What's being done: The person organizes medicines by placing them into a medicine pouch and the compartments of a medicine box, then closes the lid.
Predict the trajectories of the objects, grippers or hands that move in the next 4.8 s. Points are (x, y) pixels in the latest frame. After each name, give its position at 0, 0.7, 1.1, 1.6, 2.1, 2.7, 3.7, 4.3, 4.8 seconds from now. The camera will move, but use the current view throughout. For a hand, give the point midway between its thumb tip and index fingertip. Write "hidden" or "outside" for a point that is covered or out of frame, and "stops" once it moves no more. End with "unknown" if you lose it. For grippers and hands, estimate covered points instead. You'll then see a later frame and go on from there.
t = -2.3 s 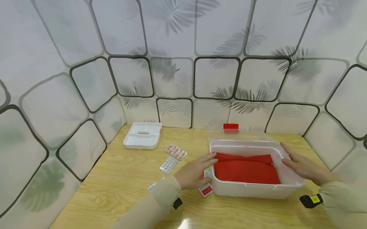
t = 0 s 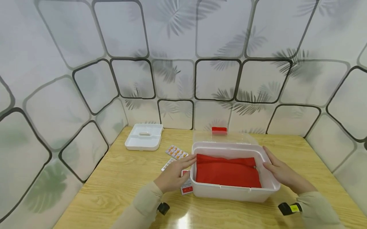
white compartment tray with handle: (144, 137) (144, 137) (144, 137) (144, 137) (144, 137) (148, 137) (141, 146) (141, 147) (143, 142)
left hand: (193, 164) (194, 165) (186, 159) (149, 144) (146, 137) (146, 135) (140, 142) (140, 147) (142, 141)
right hand: (262, 154) (262, 153) (264, 153) (261, 164) (261, 168) stops

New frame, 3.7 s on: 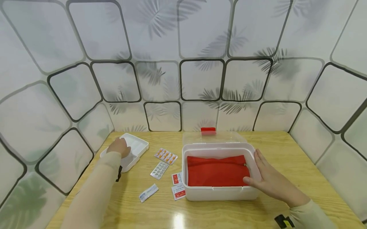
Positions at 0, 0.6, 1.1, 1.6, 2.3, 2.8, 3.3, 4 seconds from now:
white compartment tray with handle: (127, 151) (127, 152) (128, 147) (149, 142) (182, 146) (206, 152) (211, 158) (211, 162)
left hand: (127, 147) (128, 152) (129, 146) (148, 138) (180, 144) (204, 149) (209, 155) (210, 159)

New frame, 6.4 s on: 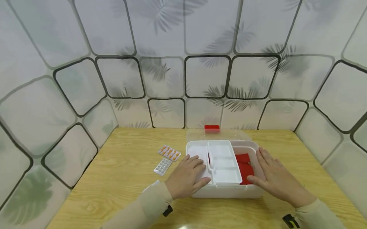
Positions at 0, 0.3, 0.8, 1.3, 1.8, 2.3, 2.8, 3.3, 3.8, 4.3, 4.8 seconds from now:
small red and white sachet: (181, 177) (181, 177) (181, 177) (181, 177) (181, 177) (181, 177) (180, 176) (177, 170) (168, 152) (181, 151) (198, 142)
left hand: (207, 172) (201, 171) (189, 165) (166, 160) (173, 173) (176, 177) (175, 172) (171, 167) (163, 152) (175, 148) (192, 139)

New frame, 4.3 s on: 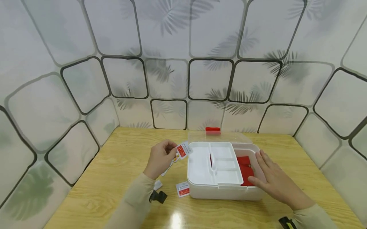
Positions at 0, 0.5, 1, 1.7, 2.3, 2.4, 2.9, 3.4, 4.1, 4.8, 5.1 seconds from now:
small red and white sachet: (184, 150) (201, 143) (214, 145) (220, 149) (221, 153) stops
left hand: (178, 148) (194, 140) (208, 140) (214, 144) (213, 145) (213, 143) (195, 138) (175, 158) (171, 180) (177, 188) (178, 189)

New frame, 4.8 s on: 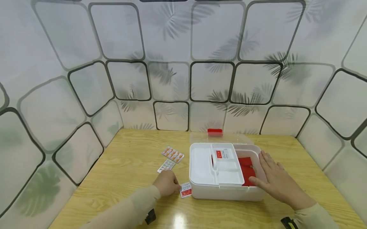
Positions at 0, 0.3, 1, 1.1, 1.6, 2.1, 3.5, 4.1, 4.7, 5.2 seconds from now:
small red and white sachet: (185, 190) (186, 191) (179, 184) (180, 184) (181, 184) (181, 184) (181, 182) (179, 157) (201, 144) (217, 141)
left hand: (179, 188) (180, 189) (172, 181) (173, 182) (176, 184) (177, 183) (175, 177) (172, 156) (194, 142) (211, 136)

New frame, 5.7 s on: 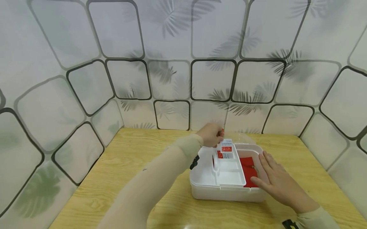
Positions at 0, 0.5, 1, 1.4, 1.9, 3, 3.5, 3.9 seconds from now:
small red and white sachet: (227, 146) (226, 151) stops
left hand: (222, 140) (221, 144) (220, 141) (215, 139) (186, 136) (147, 176) (153, 189) (155, 191)

